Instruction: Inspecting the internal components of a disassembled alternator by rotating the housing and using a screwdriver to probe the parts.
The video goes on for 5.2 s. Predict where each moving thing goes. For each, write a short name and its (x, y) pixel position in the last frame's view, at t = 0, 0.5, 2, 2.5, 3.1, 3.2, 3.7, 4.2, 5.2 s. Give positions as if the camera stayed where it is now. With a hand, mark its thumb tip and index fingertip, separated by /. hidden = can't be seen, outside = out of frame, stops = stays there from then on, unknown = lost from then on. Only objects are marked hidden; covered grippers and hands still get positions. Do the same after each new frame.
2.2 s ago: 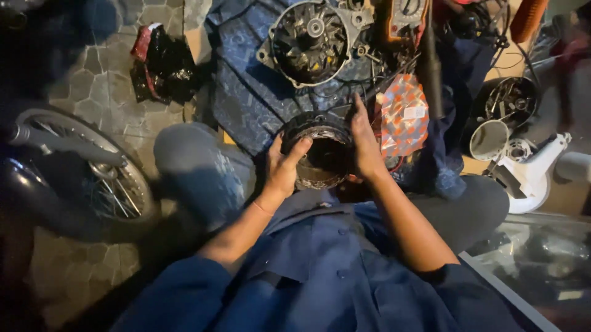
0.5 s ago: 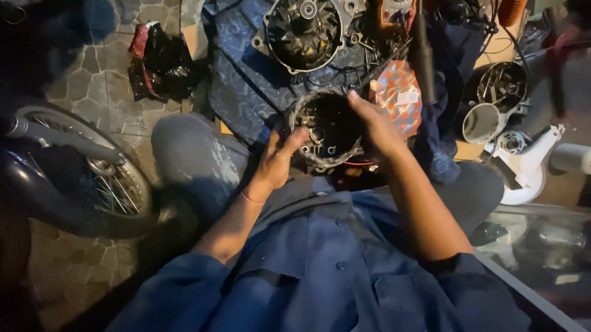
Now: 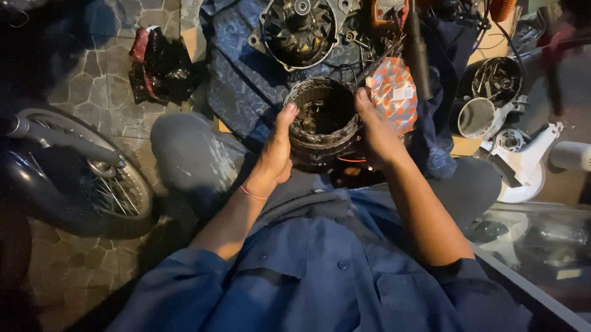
left hand: (291, 101)/(291, 102) (319, 124)/(310, 115) (316, 140)/(291, 106) (314, 130)/(291, 110) (304, 120)/(295, 119) (303, 118)/(296, 117) (299, 112)/(294, 110) (319, 140)/(297, 112) (311, 151)/(286, 103)
right hand: (354, 90)/(351, 96) (374, 113)/(351, 98) (346, 151)/(348, 109) (347, 142)/(347, 107) (364, 125)/(341, 132) (364, 124)/(343, 138) (350, 143)/(350, 124) (341, 148)/(345, 115) (333, 141)/(349, 103)

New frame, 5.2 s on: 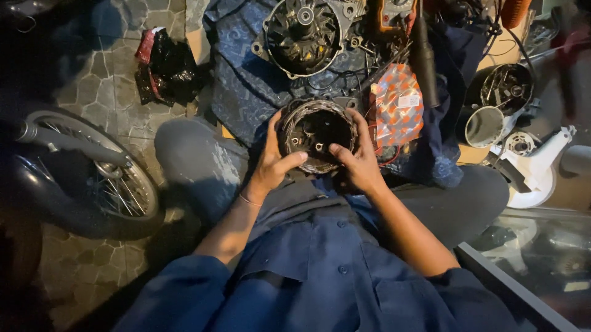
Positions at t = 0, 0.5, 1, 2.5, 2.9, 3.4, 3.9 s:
black alternator housing with stator windings: (318, 136) (327, 137) (330, 138) (331, 144) (324, 154) (331, 144) (332, 138)
left hand: (309, 158)/(284, 109) (309, 161)/(286, 113) (314, 149)/(292, 128) (296, 153)/(296, 155) (324, 175)/(292, 149) (320, 143)/(312, 139) (310, 129)/(295, 136)
right hand: (331, 148)/(348, 109) (332, 160)/(378, 123) (338, 167)/(368, 110) (384, 138)/(364, 115) (397, 138)/(348, 110) (377, 133)/(350, 116) (373, 113)/(338, 124)

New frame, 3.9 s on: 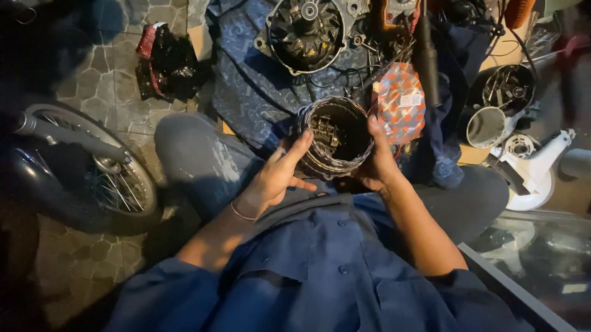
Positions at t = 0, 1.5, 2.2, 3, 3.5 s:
black alternator housing with stator windings: (334, 137) (310, 148) (313, 147) (316, 147) (316, 139)
left hand: (313, 128)/(297, 135) (287, 144)/(293, 152) (293, 136)/(285, 136) (297, 146)/(286, 143) (286, 132)/(292, 127)
right hand: (376, 113)/(340, 123) (350, 119)/(314, 127) (350, 133)/(327, 136) (353, 134)/(329, 135) (342, 135)/(350, 114)

